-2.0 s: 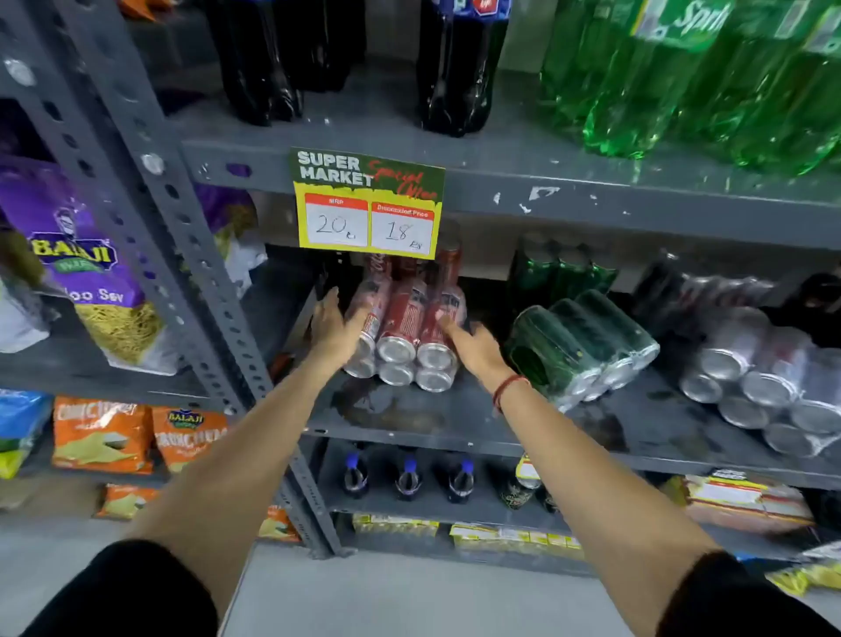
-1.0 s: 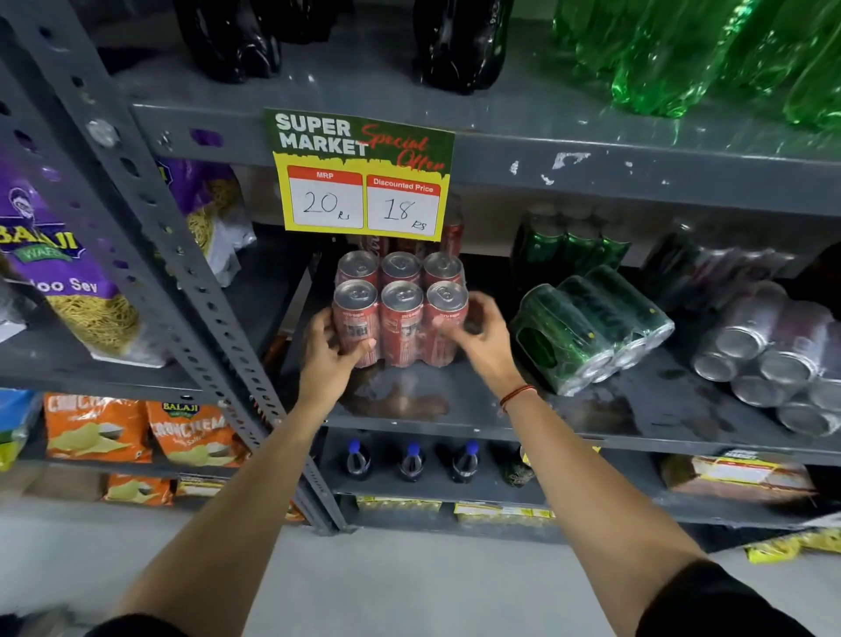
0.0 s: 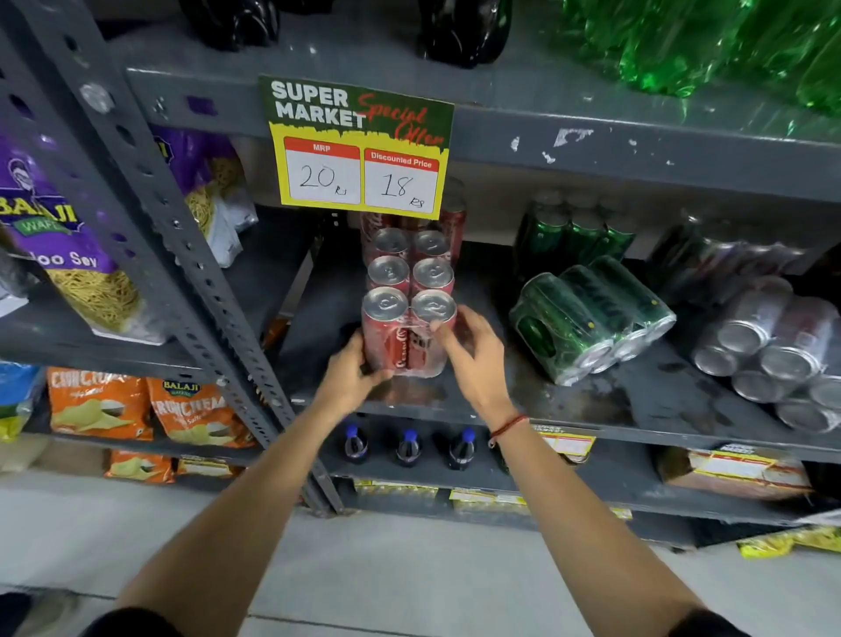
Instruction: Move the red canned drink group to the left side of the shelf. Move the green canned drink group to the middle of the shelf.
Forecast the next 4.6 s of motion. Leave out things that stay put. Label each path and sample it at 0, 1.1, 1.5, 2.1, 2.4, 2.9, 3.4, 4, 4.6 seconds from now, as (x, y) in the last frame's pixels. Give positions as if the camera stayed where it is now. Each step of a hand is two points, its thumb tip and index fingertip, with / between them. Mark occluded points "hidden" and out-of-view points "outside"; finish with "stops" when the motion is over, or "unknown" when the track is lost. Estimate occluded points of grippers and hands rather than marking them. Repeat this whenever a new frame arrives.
green can six-pack: (590, 319) (590, 319) (590, 319) (590, 319) (589, 321) (571, 320) (586, 317) (597, 319) (591, 334)
left hand: (394, 378)/(372, 335) (383, 371)/(357, 334) (376, 365)/(353, 334) (398, 353)/(350, 327) (586, 317)/(567, 290) (585, 307)/(558, 317) (582, 355)/(546, 307) (585, 368)/(563, 337) (531, 300)/(538, 318)
right hand: (433, 326)/(445, 309) (436, 349)/(465, 307) (444, 371)/(467, 329) (518, 342)/(518, 314) (648, 283)/(656, 275) (623, 303)/(619, 308) (624, 361)/(648, 328) (676, 268)/(648, 273) (661, 374)/(648, 362)

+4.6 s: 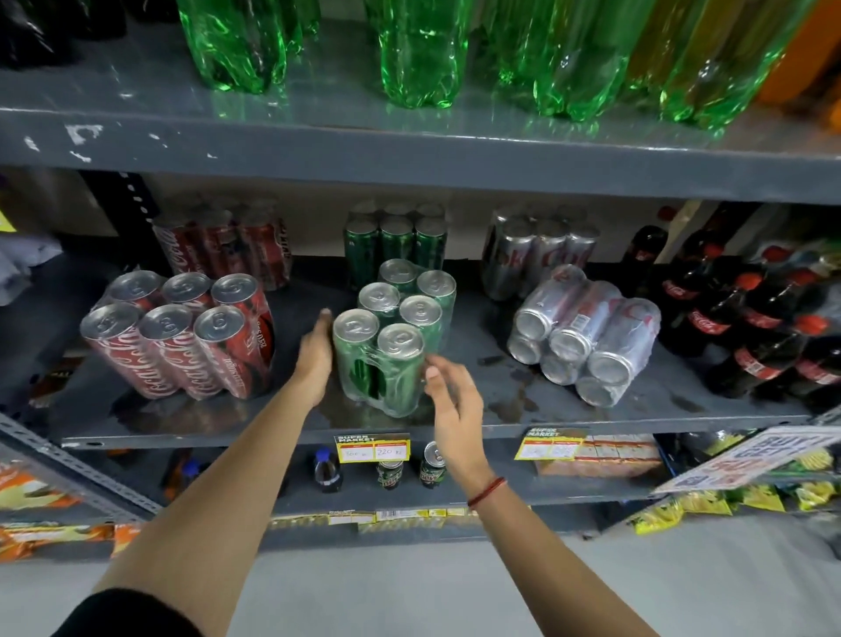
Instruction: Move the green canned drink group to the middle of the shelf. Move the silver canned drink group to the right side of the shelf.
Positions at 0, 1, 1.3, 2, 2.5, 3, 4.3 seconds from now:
silver Diet Coke can six-pack: (585, 334) (585, 334) (585, 334) (578, 332) (578, 317) (575, 329) (589, 336)
left hand: (330, 308)/(353, 326) (378, 379)/(348, 338) (383, 358)/(324, 322) (573, 294)/(531, 301) (555, 313)/(537, 297) (552, 360)/(519, 323) (543, 346)/(529, 333)
right hand: (428, 370)/(423, 358) (434, 341)/(464, 321) (461, 341)/(485, 320) (626, 320)/(622, 342) (615, 323)/(627, 313) (615, 358)/(641, 335) (669, 320)/(636, 324)

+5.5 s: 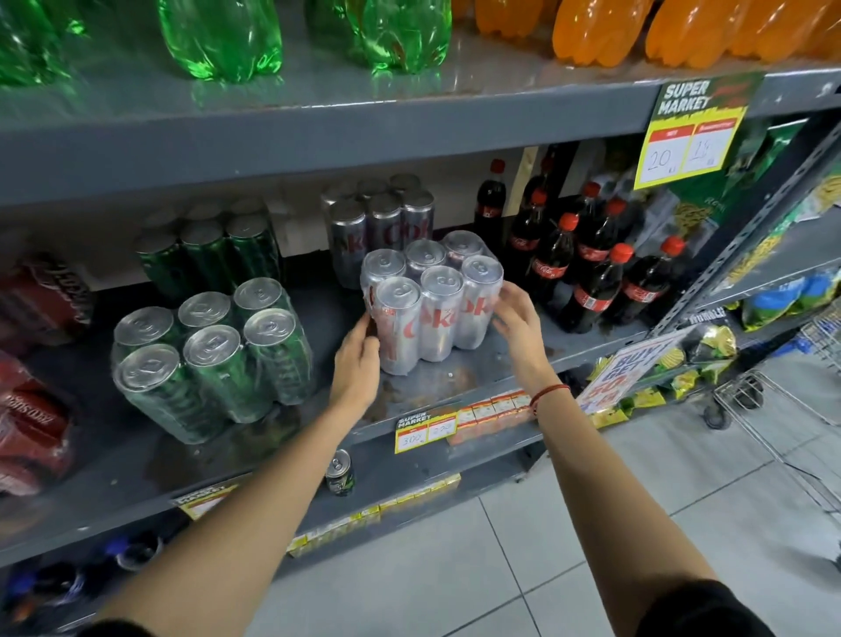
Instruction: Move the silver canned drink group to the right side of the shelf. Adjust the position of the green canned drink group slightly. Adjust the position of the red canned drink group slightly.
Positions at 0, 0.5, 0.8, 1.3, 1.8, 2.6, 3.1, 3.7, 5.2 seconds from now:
red Coca-Cola can six-pack: (29, 423) (29, 423) (29, 423) (29, 423) (29, 423) (29, 423) (29, 423) (29, 423) outside
green can six-pack: (213, 359) (213, 359) (213, 359) (213, 359) (213, 359) (213, 359) (229, 367) (227, 393) (206, 400)
silver Diet Coke can six-pack: (431, 301) (431, 303) (431, 320) (439, 327) (439, 327) (460, 324) stops
left hand: (373, 341)/(374, 314) (411, 385)/(376, 333) (407, 400)/(376, 353) (411, 409)/(381, 362) (410, 409)/(376, 359) (194, 424)/(142, 420) (212, 454)/(163, 404) (203, 480)/(161, 431) outside
right hand: (488, 305)/(491, 289) (460, 357)/(479, 314) (464, 377)/(479, 332) (472, 391)/(486, 346) (472, 389)/(488, 343) (268, 421)/(309, 355) (288, 426)/(309, 365) (284, 453)/(312, 391) (3, 543)/(43, 473)

